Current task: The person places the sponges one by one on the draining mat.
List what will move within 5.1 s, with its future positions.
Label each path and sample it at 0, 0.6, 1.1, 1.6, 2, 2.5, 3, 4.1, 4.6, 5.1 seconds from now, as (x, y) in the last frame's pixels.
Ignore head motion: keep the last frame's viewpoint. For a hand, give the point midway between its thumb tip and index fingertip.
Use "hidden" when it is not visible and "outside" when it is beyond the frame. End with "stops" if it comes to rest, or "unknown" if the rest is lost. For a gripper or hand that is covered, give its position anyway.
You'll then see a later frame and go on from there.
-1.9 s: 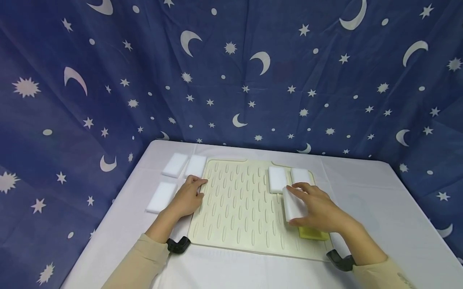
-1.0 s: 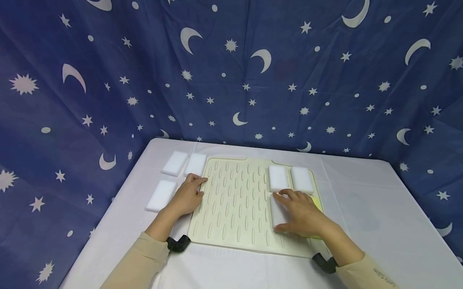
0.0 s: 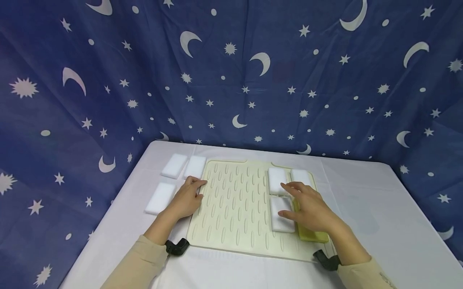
left hand: (204, 187) (204, 187) (204, 187) (204, 187) (204, 187) (204, 187) (204, 187) (197, 173) (198, 168) (201, 169)
right hand: (279, 198) (290, 188) (308, 183) (319, 185) (319, 189) (317, 197) (315, 200) stops

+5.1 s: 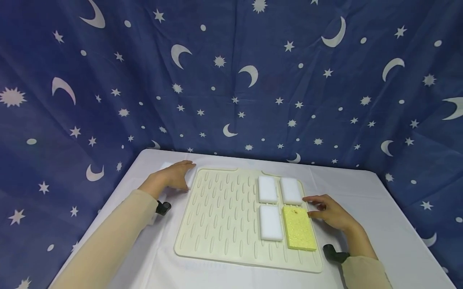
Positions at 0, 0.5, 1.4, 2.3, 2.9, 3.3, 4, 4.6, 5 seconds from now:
white rectangular sponge: (189, 176) (189, 175) (196, 175) (208, 180) stops
left hand: (191, 177) (191, 176) (200, 176) (212, 181) (215, 183) (215, 183) (211, 181) (197, 182) (190, 187)

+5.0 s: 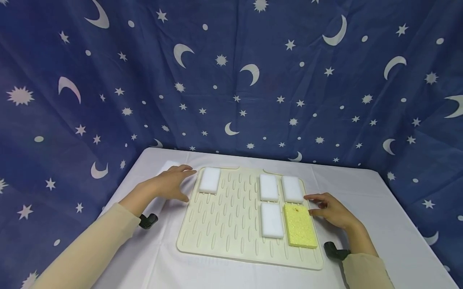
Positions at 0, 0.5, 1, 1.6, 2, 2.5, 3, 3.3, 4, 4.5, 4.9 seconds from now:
white rectangular sponge: (155, 199) (155, 199) (155, 199) (155, 199) (161, 200) (160, 201) (167, 199) (171, 199) (180, 198) (186, 200) (192, 203)
left hand: (192, 185) (182, 190) (173, 196) (162, 205) (161, 207) (163, 205) (169, 202) (173, 201) (184, 200) (192, 202) (197, 205)

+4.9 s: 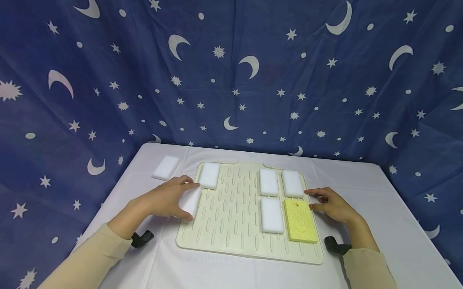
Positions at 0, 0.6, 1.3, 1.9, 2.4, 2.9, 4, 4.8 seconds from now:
white rectangular sponge: (189, 201) (197, 205) (203, 207) stops
left hand: (196, 202) (205, 205) (210, 207) (211, 207) (209, 205) (201, 195) (179, 178) (172, 170)

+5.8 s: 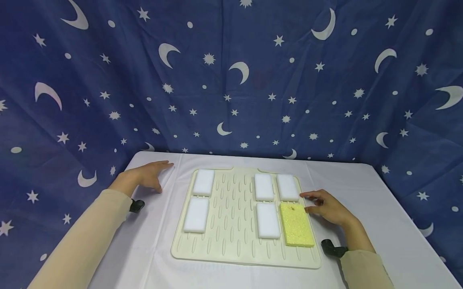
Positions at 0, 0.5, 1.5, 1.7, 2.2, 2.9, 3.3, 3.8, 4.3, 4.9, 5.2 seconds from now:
white rectangular sponge: (164, 175) (165, 175) (171, 175) (173, 174) (181, 173) (193, 174) (200, 175) (209, 176) (220, 179) (225, 182) (226, 182)
left hand: (166, 177) (166, 177) (176, 174) (180, 173) (188, 173) unknown

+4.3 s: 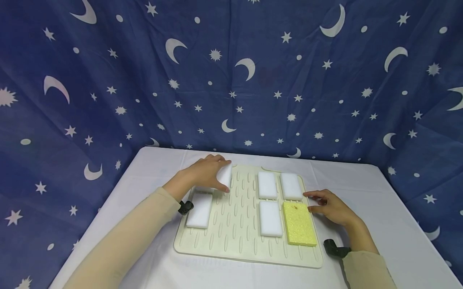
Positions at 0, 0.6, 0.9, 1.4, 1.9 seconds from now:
white rectangular sponge: (224, 176) (229, 179) (230, 180) (232, 181) hidden
left hand: (229, 176) (235, 179) stops

